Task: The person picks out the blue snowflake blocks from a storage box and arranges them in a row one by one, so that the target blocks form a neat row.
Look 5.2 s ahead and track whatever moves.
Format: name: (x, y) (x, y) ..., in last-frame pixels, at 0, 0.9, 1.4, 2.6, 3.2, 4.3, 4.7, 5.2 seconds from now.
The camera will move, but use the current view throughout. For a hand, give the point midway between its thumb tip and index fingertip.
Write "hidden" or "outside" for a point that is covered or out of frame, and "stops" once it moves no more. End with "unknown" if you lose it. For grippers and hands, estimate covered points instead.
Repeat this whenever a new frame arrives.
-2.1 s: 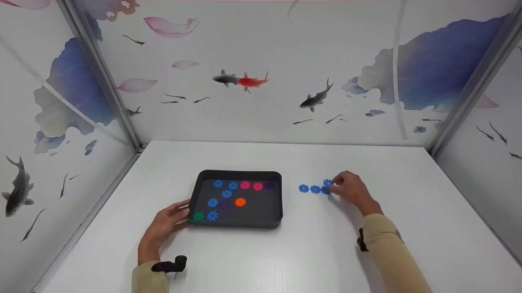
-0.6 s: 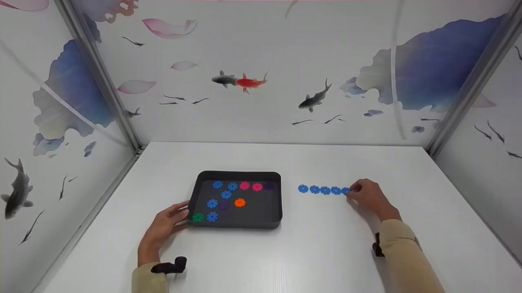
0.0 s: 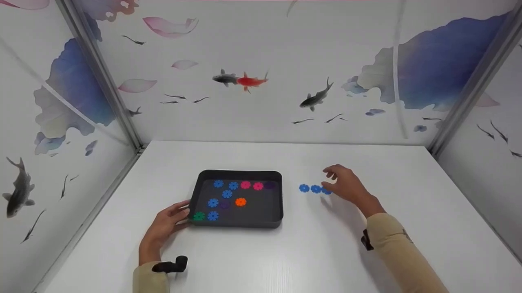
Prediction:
blue snowflake block: (213, 216) (213, 216) (213, 216) (213, 216) (213, 216) (215, 215) (221, 207) (245, 187)
right hand: (326, 179) (262, 182) (239, 197) (219, 212) (219, 214) (222, 214) (229, 206) (254, 188)

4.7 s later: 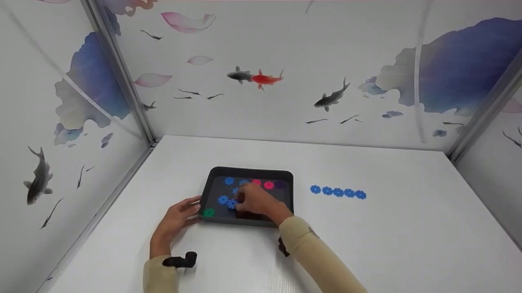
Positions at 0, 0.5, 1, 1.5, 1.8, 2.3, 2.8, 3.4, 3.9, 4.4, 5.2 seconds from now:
blue snowflake block: (232, 204) (256, 185) (292, 173) (328, 179) (340, 181) (359, 188) (372, 193) stops
right hand: (239, 204) (265, 187) (298, 176) (334, 182) (347, 185) (364, 191) (377, 196) (378, 199) (358, 177) (320, 170) (265, 182)

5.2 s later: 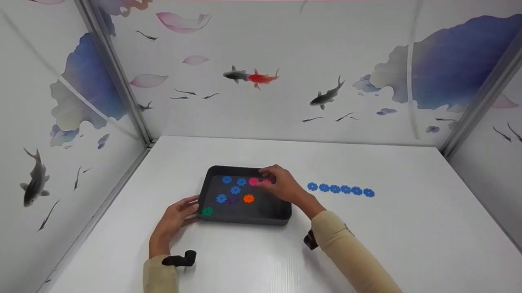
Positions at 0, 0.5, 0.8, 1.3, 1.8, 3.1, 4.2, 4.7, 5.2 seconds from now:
blue snowflake block: (221, 199) (221, 199) (221, 199) (221, 199) (221, 199) (221, 199) (239, 185) (262, 174) (297, 169)
right hand: (262, 180) (243, 183) (238, 189) (231, 193) (227, 196) (227, 199) (244, 187) (268, 177) (302, 173)

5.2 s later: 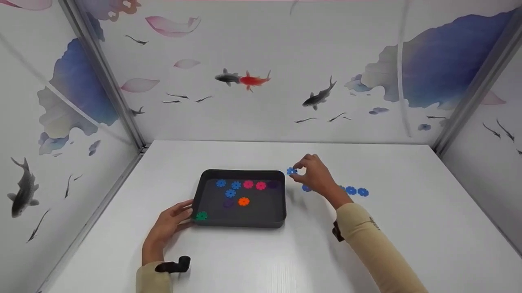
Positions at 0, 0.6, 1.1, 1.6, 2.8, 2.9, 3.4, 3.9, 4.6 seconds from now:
blue snowflake block: (291, 171) (331, 176) (358, 184) (372, 190) hidden hidden (374, 193) stops
right hand: (296, 174) (334, 180) (362, 187) (376, 192) (350, 169) (341, 166) (304, 163) (277, 173) (248, 184)

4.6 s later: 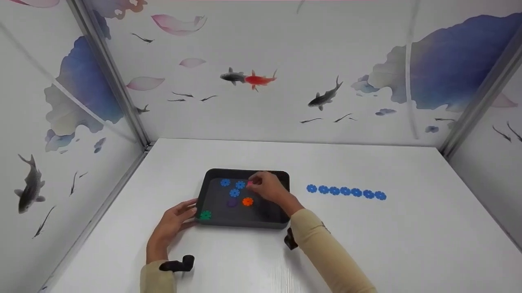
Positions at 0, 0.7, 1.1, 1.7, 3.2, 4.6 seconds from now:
blue snowflake block: (234, 193) (234, 193) (234, 193) (234, 194) (235, 195) (269, 173)
right hand: (252, 184) (241, 189) (240, 192) (240, 194) (242, 197) (274, 175)

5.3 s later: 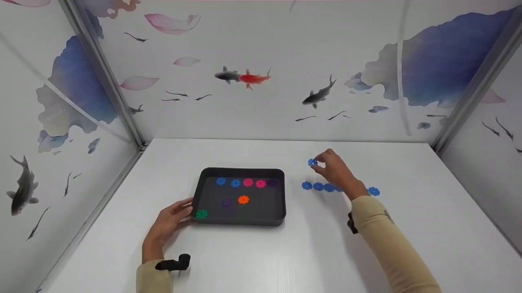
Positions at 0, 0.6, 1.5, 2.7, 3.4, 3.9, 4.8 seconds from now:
blue snowflake block: (312, 162) (350, 169) (385, 188) (385, 192) stops
right hand: (317, 165) (354, 173) (388, 190) (378, 178) (373, 187) (346, 175) (284, 169)

